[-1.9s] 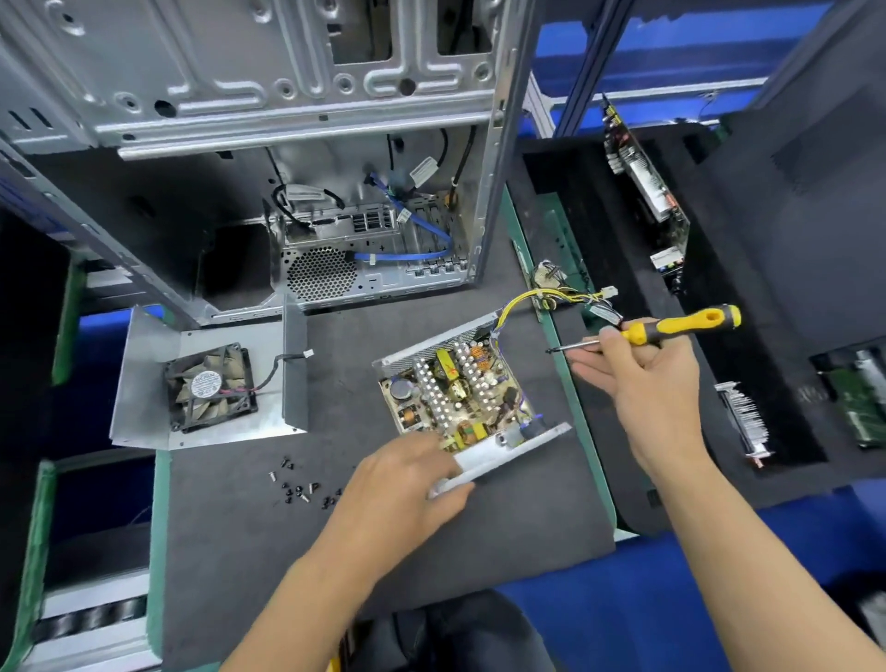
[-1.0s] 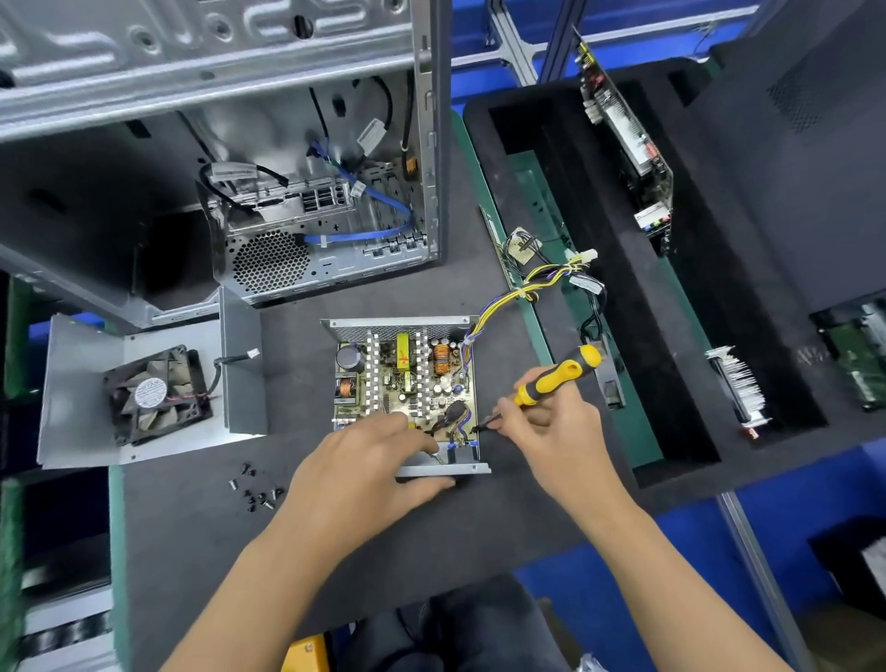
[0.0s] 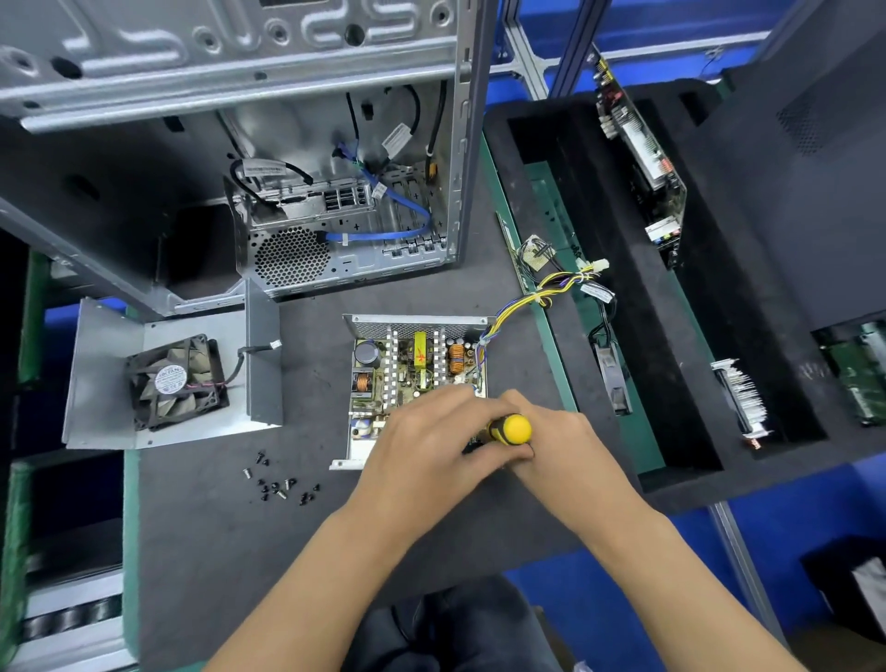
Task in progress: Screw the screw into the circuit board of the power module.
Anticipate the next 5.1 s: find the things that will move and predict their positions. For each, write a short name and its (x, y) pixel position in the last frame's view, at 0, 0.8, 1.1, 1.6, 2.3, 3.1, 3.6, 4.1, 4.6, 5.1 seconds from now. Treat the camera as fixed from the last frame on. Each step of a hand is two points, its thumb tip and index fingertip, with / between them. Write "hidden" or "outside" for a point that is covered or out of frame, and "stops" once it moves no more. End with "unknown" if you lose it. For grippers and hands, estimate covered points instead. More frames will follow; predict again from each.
yellow and black screwdriver: (507, 431) (504, 426) (501, 425) (507, 425) (504, 418) (505, 427) (506, 412) (548, 376) (557, 368) (541, 370)
left hand: (522, 431)/(501, 409) (382, 386)/(418, 374) (370, 376)/(384, 348) (393, 376)/(409, 377) (407, 389)/(411, 380) (408, 390)/(412, 382) (414, 391)/(418, 386) (412, 389)/(416, 381) (422, 391)/(426, 374) (425, 388)/(426, 376)
right hand: (502, 444)/(500, 431) (509, 413)/(500, 409) (513, 424)/(501, 414) (511, 395)/(524, 400) (505, 417)/(500, 403) (524, 407)/(512, 402) (509, 407)/(502, 386) (540, 355)/(560, 369) (588, 334)/(578, 372) (560, 329)/(550, 363)

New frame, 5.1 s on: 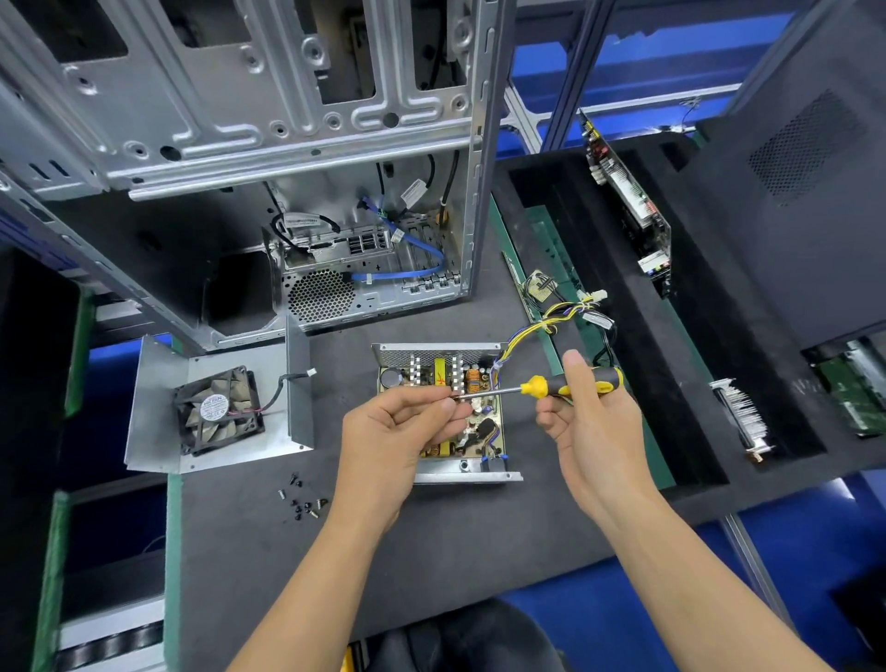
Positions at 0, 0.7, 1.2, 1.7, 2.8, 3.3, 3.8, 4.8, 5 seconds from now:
yellow and black screwdriver: (551, 387) (612, 375) (622, 360) (582, 349) (527, 342) (514, 339) (528, 350) (520, 346) (521, 345)
small screw: (455, 398) (517, 377) (527, 363) (513, 367) hidden hidden hidden hidden hidden
left hand: (448, 406)/(449, 395) (516, 326)/(504, 325) (502, 336)/(493, 339) (498, 335)/(492, 337) (529, 331)/(520, 320) (514, 366)/(509, 328) (459, 347)/(463, 338) (457, 350)/(462, 346) (457, 351)/(460, 346)
right hand: (566, 351)/(559, 379) (593, 358)/(583, 372) (599, 346)/(592, 355) (546, 349)/(563, 341) (500, 357)/(525, 344) (523, 331)/(513, 317) (526, 351)/(522, 337) (527, 339)/(530, 325) (514, 339)/(544, 338)

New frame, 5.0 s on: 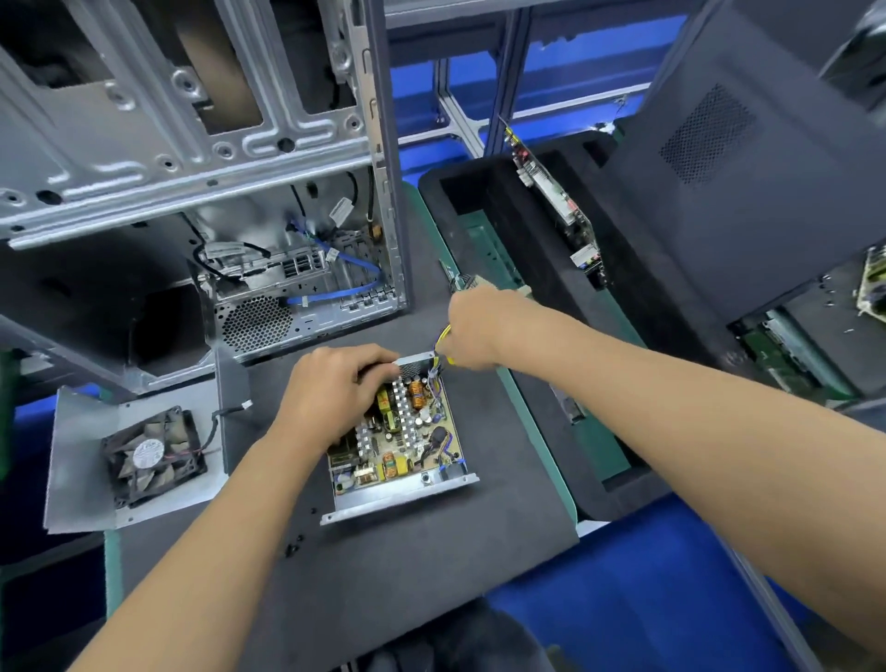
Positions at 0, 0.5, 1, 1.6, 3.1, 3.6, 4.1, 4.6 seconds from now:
yellow and black screwdriver: (456, 352) (458, 351) (454, 350) hidden (464, 339) (456, 343) (530, 362) (486, 437)
left hand: (395, 364)/(398, 359) (395, 363)/(398, 358) (395, 362)/(397, 356) (394, 362)/(399, 357) (315, 510)/(316, 505) (302, 531)/(302, 531) (277, 499)/(274, 491) (376, 530)/(362, 515)
right hand: (448, 347)/(476, 343) (465, 346)/(473, 327) (481, 341)/(463, 331) (440, 339)/(452, 325) (442, 361)/(463, 339) (431, 356)/(462, 336) (548, 341)/(532, 367) (461, 503)/(474, 476)

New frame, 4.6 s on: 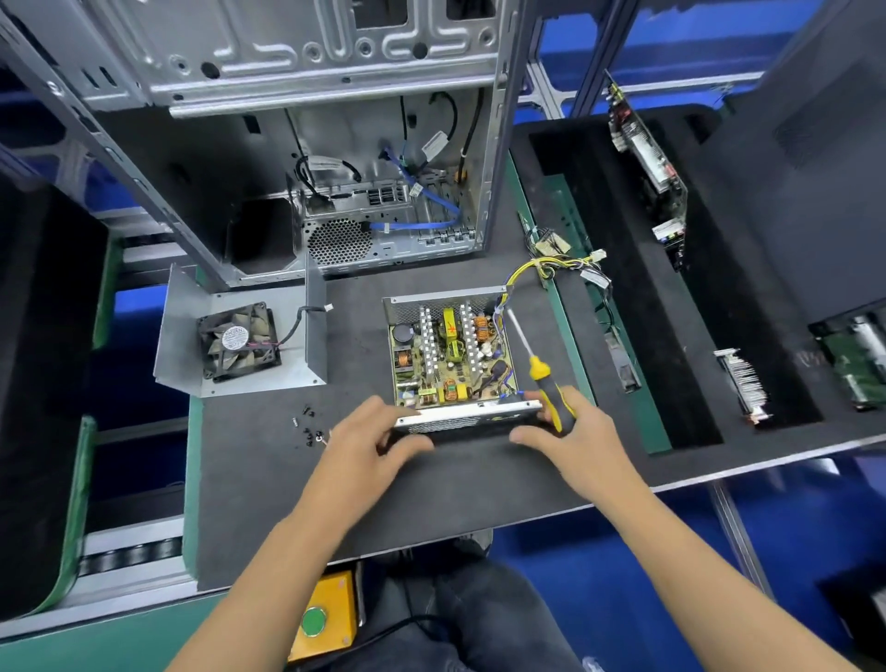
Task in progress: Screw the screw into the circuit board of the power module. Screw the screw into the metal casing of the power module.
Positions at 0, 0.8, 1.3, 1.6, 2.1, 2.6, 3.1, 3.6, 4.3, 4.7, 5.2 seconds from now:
yellow and black screwdriver: (544, 378) (526, 245) (573, 199) (469, 224) (576, 189) (563, 243) (568, 249) (572, 236) (503, 256) (500, 273) (604, 205)
power module with circuit board in metal casing: (453, 360) (455, 333) (453, 322) stops
left hand: (431, 438)/(417, 425) (393, 299)/(388, 323) (363, 298)/(382, 267) (441, 278)/(486, 273) (419, 256)/(430, 251) (512, 255)/(478, 301) (493, 311)/(489, 315) (485, 307)/(488, 310) (483, 302)/(482, 306) (482, 301)/(479, 300) (483, 301)/(486, 308)
right hand: (509, 434)/(526, 412) (500, 299)/(548, 294) (554, 229)/(576, 270) (439, 303)/(479, 284) (545, 244)/(549, 250) (529, 289)/(540, 292) (533, 296)/(559, 302) (538, 290)/(543, 288) (513, 298)/(538, 289) (511, 302)/(541, 294) (619, 217)/(605, 276)

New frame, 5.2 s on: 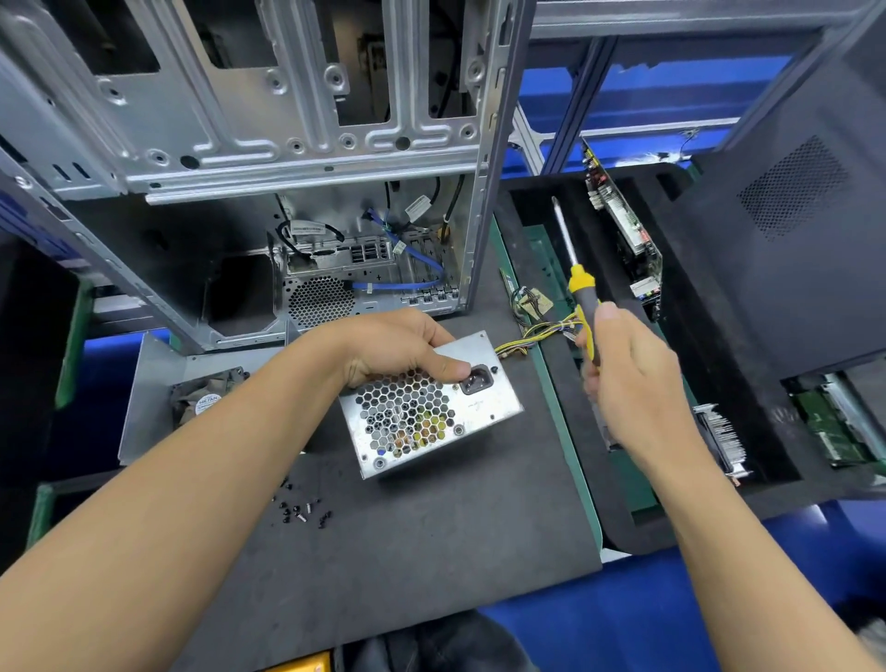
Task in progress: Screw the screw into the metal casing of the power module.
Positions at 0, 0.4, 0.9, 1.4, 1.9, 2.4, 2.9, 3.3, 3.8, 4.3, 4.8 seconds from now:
yellow and black screwdriver: (584, 291) (638, 316) (614, 315) (605, 313) (593, 316) (588, 316) (584, 315) (574, 308) (558, 306) (534, 320) (530, 311)
left hand: (467, 381)/(469, 382) (498, 353)/(466, 377) (497, 364)/(469, 381) (494, 367)/(465, 383) (494, 367)/(460, 380) (496, 368)/(458, 377) (494, 367)/(454, 378) (494, 367)/(477, 390) (480, 370)/(473, 384) (477, 363)/(465, 377) (477, 360)/(467, 377)
right hand: (599, 307)/(587, 357) (676, 277)/(668, 302) (616, 283)/(611, 301) (567, 318)/(600, 310) (553, 322)/(587, 311) (549, 323)/(579, 311) (537, 326)/(581, 310) (521, 333)/(574, 308) (522, 318)/(548, 302) (507, 287)/(556, 282) (542, 294)/(528, 292)

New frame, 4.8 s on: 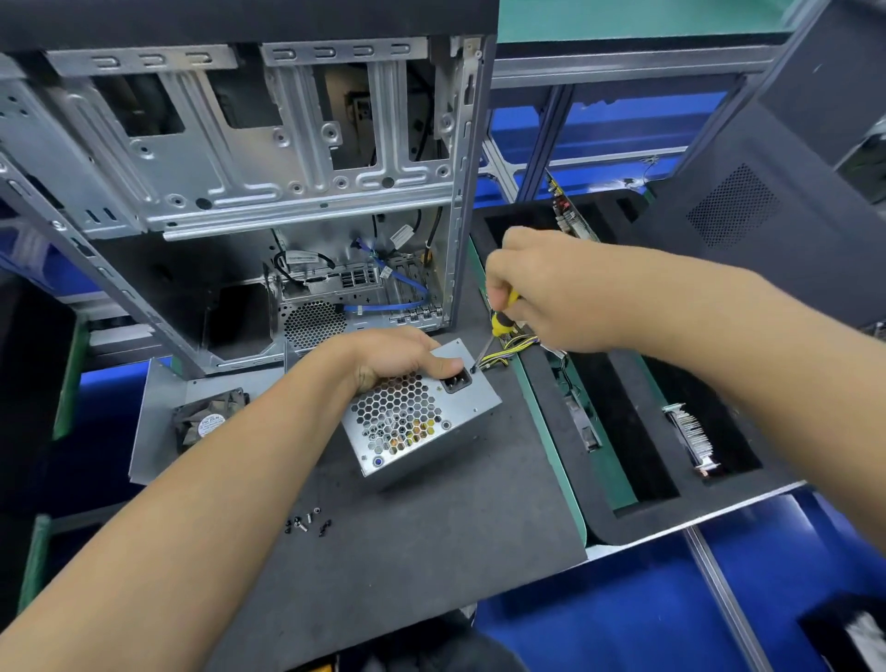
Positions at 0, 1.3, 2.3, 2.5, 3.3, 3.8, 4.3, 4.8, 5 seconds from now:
yellow and black screwdriver: (503, 319) (507, 319) (498, 317) (500, 329) (493, 321) (501, 323) (513, 313) (508, 334) (504, 339)
left hand: (461, 368)/(452, 385) (459, 368)/(454, 383) (459, 368)/(455, 382) (459, 368)/(454, 382) (460, 368)/(455, 384) (434, 324)/(434, 361) (387, 313)/(390, 324) (395, 358)/(396, 341) (390, 352)/(400, 339)
right hand: (511, 304)/(500, 303) (501, 291)/(517, 292) (508, 309)/(495, 312) (499, 304)/(491, 303) (494, 310)/(491, 307) (474, 306)/(507, 307) (529, 290)/(531, 313) (525, 316)/(521, 331) (520, 325)/(518, 337)

